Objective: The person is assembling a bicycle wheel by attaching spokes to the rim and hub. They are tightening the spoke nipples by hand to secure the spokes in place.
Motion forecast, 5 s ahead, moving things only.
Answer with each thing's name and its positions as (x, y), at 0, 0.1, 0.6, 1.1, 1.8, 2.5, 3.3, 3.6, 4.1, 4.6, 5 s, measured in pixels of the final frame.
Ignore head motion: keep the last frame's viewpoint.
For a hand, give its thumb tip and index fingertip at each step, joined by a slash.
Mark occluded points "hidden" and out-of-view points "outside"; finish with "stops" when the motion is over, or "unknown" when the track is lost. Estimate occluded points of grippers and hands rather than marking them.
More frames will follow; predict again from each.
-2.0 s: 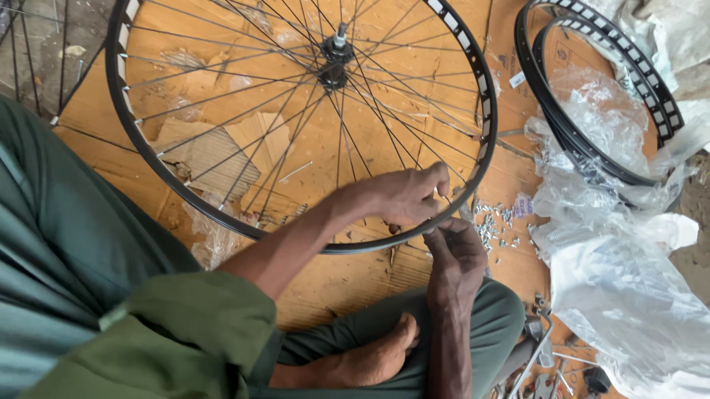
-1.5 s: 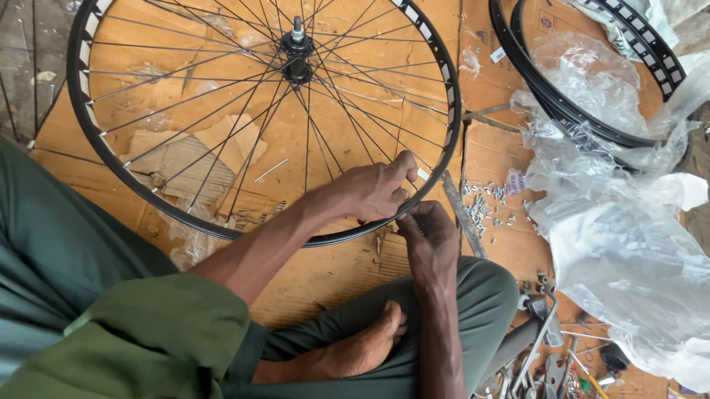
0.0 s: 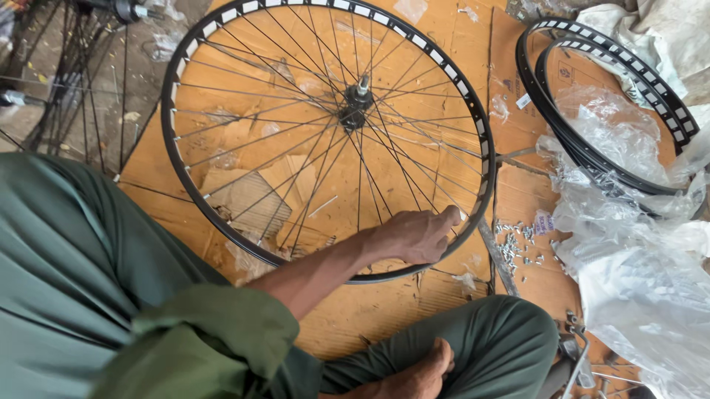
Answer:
left hand: (440, 241)/(445, 219) (441, 241)/(445, 218) (401, 176)/(408, 147) (364, 154)/(368, 134) (414, 210)/(384, 170) (443, 252)/(439, 244) (438, 252)/(430, 254) (433, 256)/(427, 255) (428, 258)/(420, 257) (428, 259)/(424, 254) (434, 247)/(442, 228)
right hand: (332, 345)/(319, 334) (338, 331)/(325, 320) (496, 271)/(494, 258) (459, 255)/(446, 260) (486, 239)/(487, 237) (504, 247)/(503, 239) (452, 266)/(456, 262) (442, 275)/(447, 273) (437, 273)/(442, 271) (435, 270)/(435, 265) (430, 268)/(430, 263)

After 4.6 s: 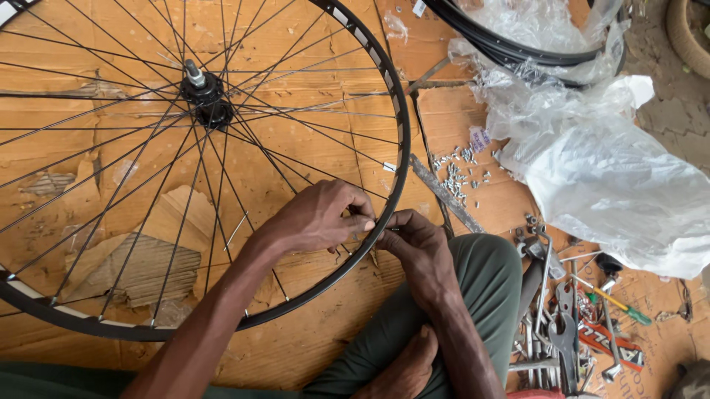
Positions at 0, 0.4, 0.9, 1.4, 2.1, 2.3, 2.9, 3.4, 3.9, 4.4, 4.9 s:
left hand: (368, 226)/(364, 220) (371, 211)/(372, 187) (368, 217)/(374, 180) (372, 219)/(382, 175) (389, 193)/(375, 193) (384, 220)/(346, 243) (369, 215)/(369, 216) (368, 216)/(376, 201) (371, 214)/(378, 198) (371, 214)/(378, 200) (383, 213)/(381, 186)
right hand: (379, 234)/(378, 228) (374, 233)/(374, 227) (378, 232)/(380, 227) (378, 232)/(381, 228) (381, 217)/(386, 212) (398, 200)/(399, 195) (427, 204)/(421, 206) (400, 232)/(400, 225) (390, 241)/(394, 240) (386, 235)/(392, 228) (383, 238)/(385, 228)

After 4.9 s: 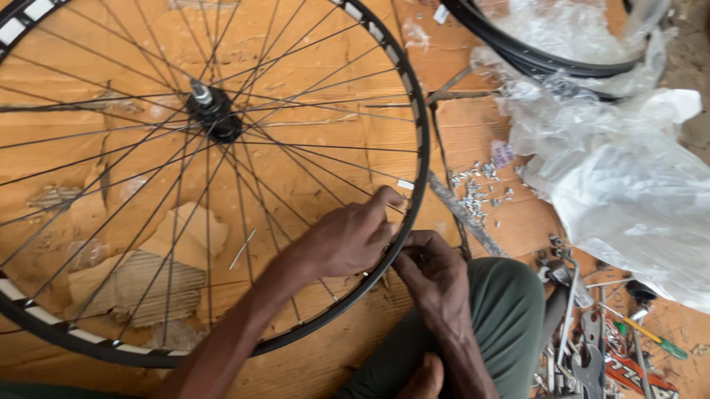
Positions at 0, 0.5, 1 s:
left hand: (396, 232)/(396, 202) (380, 232)/(389, 193) (379, 219)/(388, 184)
right hand: (396, 256)/(398, 245) (392, 247)/(394, 241) (387, 239)/(387, 236)

